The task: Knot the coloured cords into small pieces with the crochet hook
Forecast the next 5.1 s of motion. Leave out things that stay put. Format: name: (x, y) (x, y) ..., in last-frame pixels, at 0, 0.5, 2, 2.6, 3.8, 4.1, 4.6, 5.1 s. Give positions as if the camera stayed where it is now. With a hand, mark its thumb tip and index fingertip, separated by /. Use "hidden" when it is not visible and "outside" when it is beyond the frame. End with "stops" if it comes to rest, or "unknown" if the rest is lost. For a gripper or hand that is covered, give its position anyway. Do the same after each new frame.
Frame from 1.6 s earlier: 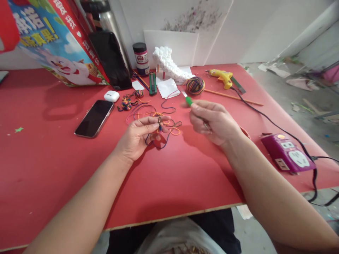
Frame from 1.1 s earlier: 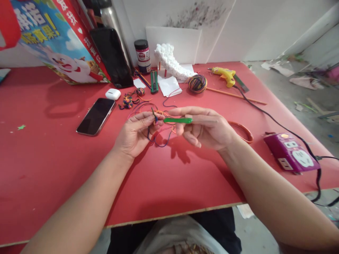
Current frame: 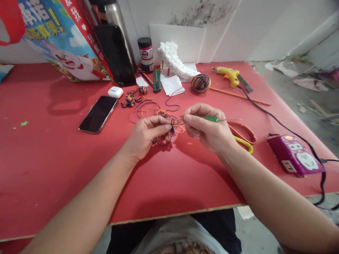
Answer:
green-handled crochet hook: (204, 119) (190, 130) (192, 131) (188, 132) (201, 123) (209, 117) (203, 122) (201, 124)
multicoloured cord with small knotted piece: (172, 129) (169, 128) (172, 128) (169, 128) (179, 126) (186, 120) (180, 125) (178, 128)
left hand: (177, 126)/(171, 128) (176, 126)/(172, 117) (175, 124)/(169, 127) (166, 123)/(167, 126) (163, 112)/(156, 123) (155, 108)/(150, 119) (172, 120)/(170, 115) (181, 128)/(175, 131)
right hand: (181, 117)/(185, 119) (173, 128)/(165, 125) (176, 127)/(170, 126) (173, 127)/(170, 127) (177, 121)/(180, 118) (183, 114)/(187, 111) (179, 121)/(181, 118) (177, 123)/(179, 121)

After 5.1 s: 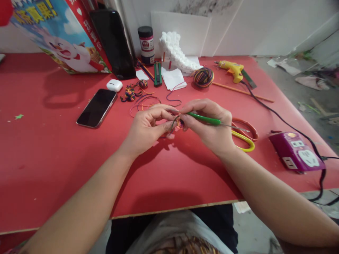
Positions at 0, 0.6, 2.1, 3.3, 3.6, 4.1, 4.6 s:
green-handled crochet hook: (204, 119) (203, 119) (203, 126) (206, 116) (205, 116) (210, 114) (211, 116)
multicoloured cord with small knotted piece: (180, 122) (178, 120) (171, 117) (180, 112) (179, 113) (182, 112) (182, 112)
left hand: (183, 123)/(177, 125) (179, 119)/(179, 120) (176, 117)/(169, 118) (177, 113)/(174, 120) (182, 114)/(177, 122) (181, 117)/(179, 122) (178, 118)/(175, 122)
right hand: (180, 117)/(182, 115) (178, 119)/(181, 112) (178, 123)/(172, 121) (181, 115)/(186, 110) (179, 114)/(185, 111) (184, 111)/(190, 109) (183, 111)/(190, 110)

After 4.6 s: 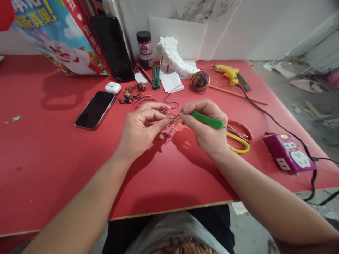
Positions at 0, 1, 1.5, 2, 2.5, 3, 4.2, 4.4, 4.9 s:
green-handled crochet hook: (206, 119) (202, 123) (200, 124) (196, 124) (198, 124) (200, 124) (197, 127) (197, 128) (192, 130)
multicoloured cord with small knotted piece: (179, 115) (175, 116) (175, 115) (174, 116) (175, 117) (174, 116) (171, 122) (171, 122) (174, 122)
left hand: (174, 121)/(172, 124) (167, 118)/(172, 122) (171, 115)/(178, 120) (176, 119)/(174, 118) (181, 118)/(177, 118) (168, 114)/(173, 116) (169, 125)/(172, 116) (166, 105)/(170, 117) (181, 121)/(178, 120)
right hand: (180, 114)/(186, 113) (178, 119)/(181, 118) (178, 118)/(179, 120) (178, 117)/(178, 120) (176, 116)/(180, 116) (179, 117)/(180, 117) (177, 118)/(168, 117) (177, 119)/(168, 118) (175, 121)/(171, 121)

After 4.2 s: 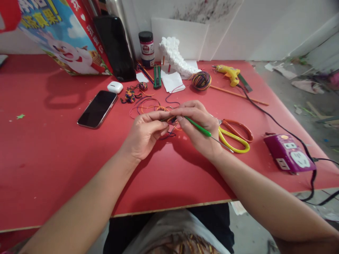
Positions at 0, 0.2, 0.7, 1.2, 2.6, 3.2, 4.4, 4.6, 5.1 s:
green-handled crochet hook: (198, 126) (198, 127) (193, 129) (202, 124) (199, 132) (186, 145) (200, 119) (200, 117) (197, 121)
left hand: (171, 124)/(174, 115) (168, 105)/(172, 116) (183, 120)/(179, 119) (177, 117)/(178, 118) (174, 115)/(171, 110) (174, 115)/(170, 113) (176, 119)/(176, 118) (173, 115)/(174, 111) (170, 114)/(168, 115)
right hand: (179, 117)/(170, 116) (178, 118)/(170, 117) (177, 121)/(172, 120) (180, 116)/(179, 114) (174, 126)/(171, 126) (171, 128)/(164, 125) (179, 114)/(176, 117) (181, 110)/(179, 111) (176, 116)/(171, 115)

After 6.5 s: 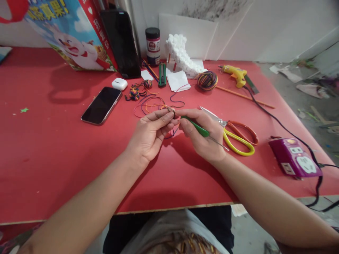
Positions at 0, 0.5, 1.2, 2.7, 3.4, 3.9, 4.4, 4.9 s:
green-handled crochet hook: (196, 126) (196, 127) (192, 130) (208, 122) (209, 121) (205, 119) (211, 119) (212, 121)
multicoloured cord with small knotted piece: (174, 115) (173, 115) (171, 118) (169, 115) (171, 124) (174, 120) (177, 127) (177, 129)
left hand: (172, 114)/(171, 111) (174, 114)/(171, 106) (173, 115)/(170, 106) (172, 116)/(171, 104) (180, 126)/(179, 113) (181, 122)/(179, 110) (181, 131)/(186, 123) (177, 133)/(187, 125)
right hand: (181, 121)/(174, 114) (180, 123)/(173, 116) (177, 124)/(168, 120) (185, 122)/(183, 119) (191, 124)/(186, 120) (190, 114)/(186, 115) (192, 120)/(190, 124) (191, 123)/(191, 126)

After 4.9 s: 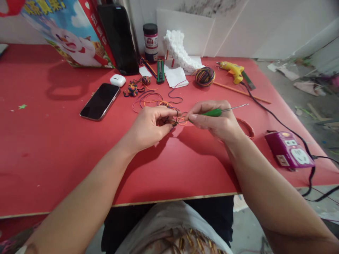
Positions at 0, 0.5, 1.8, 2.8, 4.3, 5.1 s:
green-handled crochet hook: (208, 114) (204, 119) (188, 120) (203, 111) (197, 110) (197, 111)
multicoloured cord with small knotted piece: (174, 123) (172, 119) (167, 110) (170, 116) (175, 111) (175, 109)
left hand: (175, 127)/(184, 119) (180, 116)/(177, 113) (169, 111)/(171, 105) (173, 114)/(174, 108) (179, 111)/(176, 102) (177, 108)/(171, 97)
right hand: (188, 116)/(187, 120) (183, 119)/(183, 123) (175, 117)/(170, 115) (184, 113)/(181, 114) (184, 106)/(181, 106) (184, 106)/(180, 105)

